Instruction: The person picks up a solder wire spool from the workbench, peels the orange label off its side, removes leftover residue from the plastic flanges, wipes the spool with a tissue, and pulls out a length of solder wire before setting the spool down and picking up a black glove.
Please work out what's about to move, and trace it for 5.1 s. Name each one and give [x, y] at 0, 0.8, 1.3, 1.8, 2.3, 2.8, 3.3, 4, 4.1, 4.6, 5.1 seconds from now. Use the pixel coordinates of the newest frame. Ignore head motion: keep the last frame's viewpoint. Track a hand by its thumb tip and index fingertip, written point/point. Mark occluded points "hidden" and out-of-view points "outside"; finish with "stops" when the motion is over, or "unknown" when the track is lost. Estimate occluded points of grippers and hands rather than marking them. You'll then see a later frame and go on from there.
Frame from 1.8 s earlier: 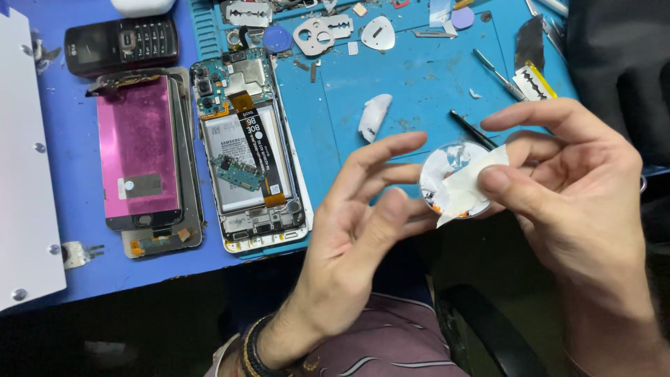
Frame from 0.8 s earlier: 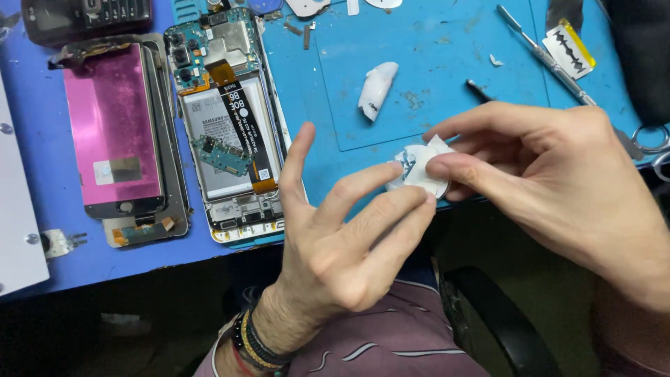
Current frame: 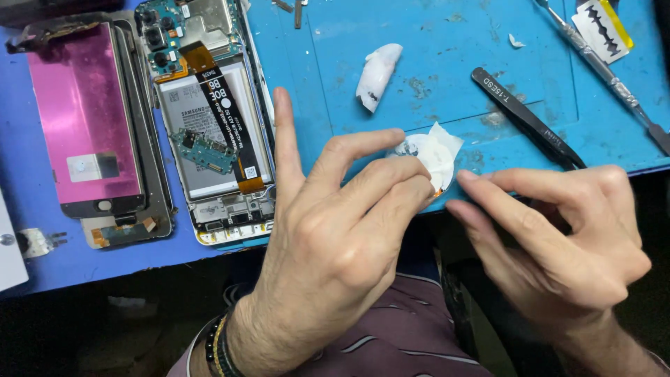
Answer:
left hand: [426, 196]/[431, 181] [418, 203]/[428, 190] [412, 199]/[423, 191] [435, 212]/[437, 195] [431, 200]/[434, 186] [440, 210]/[442, 180] [432, 198]/[433, 184] [428, 198]/[432, 188] [429, 198]/[431, 186] [439, 203]/[439, 182] [445, 212]/[445, 197]
right hand: [459, 196]/[466, 182] [468, 177]/[457, 175] [438, 221]/[424, 213] [477, 190]/[455, 170] [461, 205]/[443, 196] [440, 218]/[437, 202] [504, 212]/[491, 211] [474, 187]/[471, 172] [472, 191]/[463, 184] [461, 201]/[445, 191] [473, 216]/[449, 205]

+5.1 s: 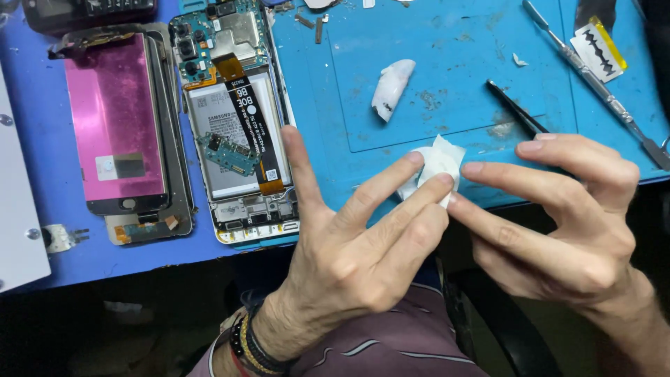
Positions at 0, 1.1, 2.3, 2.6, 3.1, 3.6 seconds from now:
solder wire spool with white paper label: [427, 176] [439, 171] [481, 197] [495, 214] [488, 212] [481, 211]
left hand: [448, 214]/[449, 201] [453, 246]/[468, 217] [504, 219]/[521, 177] [506, 217]/[530, 193] [510, 220]/[496, 174] [507, 207]/[500, 163]
right hand: [474, 221]/[451, 210] [484, 204]/[483, 175] [537, 182]/[543, 179] [551, 188]/[569, 201] [632, 168]/outside [587, 187]/[628, 183]

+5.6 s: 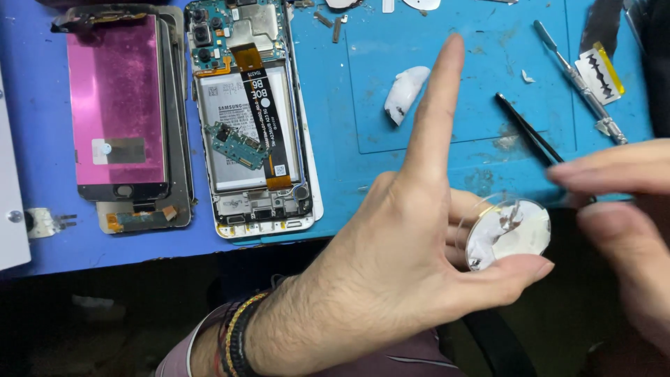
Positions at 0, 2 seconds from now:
solder wire spool with white paper label: [506, 235] [570, 243]
black rubber glove: [660, 63] outside
left hand: [521, 262]/[443, 45] outside
right hand: [589, 214]/[577, 170] outside

